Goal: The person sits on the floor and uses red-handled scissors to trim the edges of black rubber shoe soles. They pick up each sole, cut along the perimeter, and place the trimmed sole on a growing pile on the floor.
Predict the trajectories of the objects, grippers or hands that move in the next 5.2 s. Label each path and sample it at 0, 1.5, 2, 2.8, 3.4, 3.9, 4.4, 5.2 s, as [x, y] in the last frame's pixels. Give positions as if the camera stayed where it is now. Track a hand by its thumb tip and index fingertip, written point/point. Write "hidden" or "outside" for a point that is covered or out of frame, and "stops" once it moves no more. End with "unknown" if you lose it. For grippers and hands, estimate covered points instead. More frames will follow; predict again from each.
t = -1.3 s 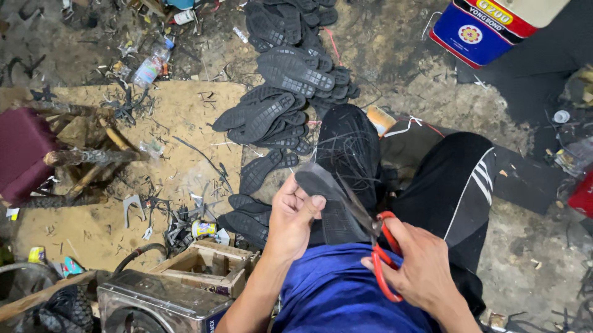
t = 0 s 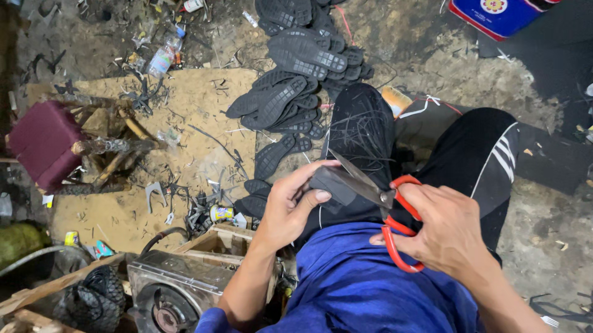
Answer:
red-handled scissors: [385, 198] [376, 197] [373, 197] [382, 202] [410, 184] [417, 151] [404, 182] [415, 193]
black rubber shoe sole: [332, 188] [290, 155] [288, 150] [295, 148] [350, 175] [352, 194] [330, 197] [299, 213]
left hand: [329, 195]/[337, 164] [317, 172]/[298, 146] [314, 173]/[287, 141] [307, 168]/[291, 135] [330, 184]/[337, 188] [334, 166]/[342, 155] [330, 165]/[336, 158] [328, 190]/[336, 188]
right hand: [371, 244]/[401, 199] [354, 235]/[382, 187] [352, 239]/[383, 195] [368, 235]/[394, 214] [373, 203]/[390, 176] [380, 179]/[400, 165] [400, 218]/[431, 180] [429, 220]/[447, 183]

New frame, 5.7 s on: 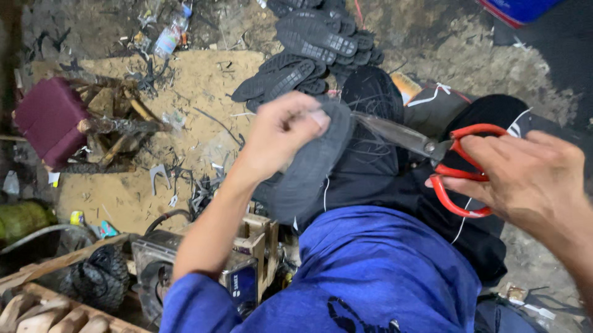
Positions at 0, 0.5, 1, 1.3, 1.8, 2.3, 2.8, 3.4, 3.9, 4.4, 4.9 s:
red-handled scissors: [434, 150] [415, 173] [398, 175] [414, 167] [411, 175] [392, 172] [392, 170] [400, 176] [416, 171] [428, 184] [423, 185]
black rubber shoe sole: [313, 162] [309, 101] [310, 109] [324, 118] [320, 142] [339, 160] [340, 163] [338, 166] [330, 175] [310, 188] [310, 192]
left hand: [322, 121]/[323, 118] [346, 147]/[313, 104] [359, 161]/[317, 112] [370, 177]/[333, 129] [317, 135]/[295, 112] [340, 151]/[335, 131] [344, 160]/[338, 134] [346, 166]/[342, 133] [335, 184]/[347, 136] [310, 197]/[343, 160] [313, 204]/[342, 172]
right hand: [447, 187]/[469, 150] [397, 203]/[428, 178] [386, 203]/[421, 177] [389, 197]/[400, 173] [388, 197]/[401, 187] [374, 211]/[400, 174] [378, 210]/[406, 183] [385, 208]/[409, 191] [401, 214]/[437, 178] [447, 222]/[462, 175] [443, 217]/[455, 171]

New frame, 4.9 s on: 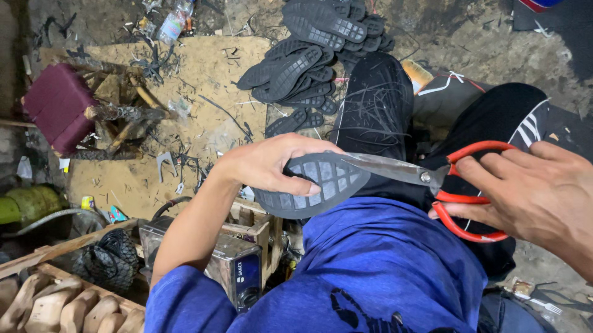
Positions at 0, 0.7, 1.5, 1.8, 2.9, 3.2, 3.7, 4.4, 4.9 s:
red-handled scissors: [430, 178] [421, 178] [403, 177] [401, 177] [400, 177] [407, 178] [399, 169] [399, 166] [401, 164]
black rubber shoe sole: [313, 183] [314, 191] [312, 122] [290, 106] [304, 112] [311, 118] [330, 127] [336, 137] [334, 135]
left hand: [316, 195]/[346, 164] [317, 204]/[334, 190] [333, 137]/[317, 110] [330, 133]/[308, 110] [338, 155]/[321, 124] [328, 142]/[310, 106] [327, 139]/[319, 120] [328, 132]/[312, 110] [329, 132]/[308, 112]
right hand: [450, 211]/[465, 165] [449, 210]/[457, 164] [391, 211]/[402, 189] [385, 212]/[411, 174] [381, 213]/[416, 190] [395, 206]/[416, 195] [385, 204]/[417, 169] [384, 201]/[420, 177] [388, 199]/[425, 174]

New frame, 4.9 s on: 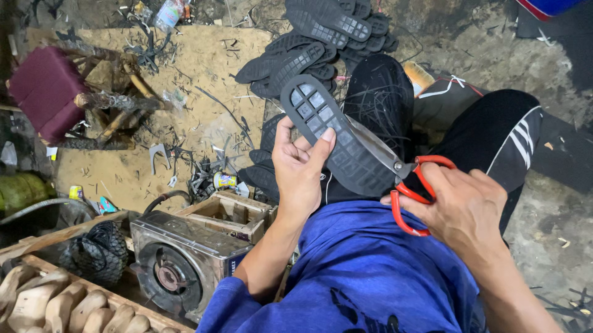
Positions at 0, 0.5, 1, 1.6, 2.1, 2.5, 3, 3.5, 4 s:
red-handled scissors: [401, 169] [402, 171] [399, 170] [419, 169] [417, 168] [416, 169] [395, 170] [394, 172] [394, 159]
black rubber shoe sole: [335, 137] [335, 139] [332, 138] [309, 156] [309, 157] [309, 149] [322, 136] [330, 142] [343, 145]
left hand: [331, 134]/[310, 112] [326, 135]/[306, 113] [324, 134]/[305, 112] [298, 122]/[330, 98] [297, 111]/[319, 100] [288, 110]/[301, 103] [308, 121]/[285, 101] [317, 128]/[295, 111] [341, 139]/[318, 114]
right hand: [387, 203]/[425, 180] [391, 207]/[429, 181] [390, 202]/[423, 181] [401, 199]/[423, 188] [401, 199]/[425, 191] [400, 201]/[425, 191] [380, 204]/[413, 176] [380, 206]/[407, 173] [373, 194]/[405, 166]

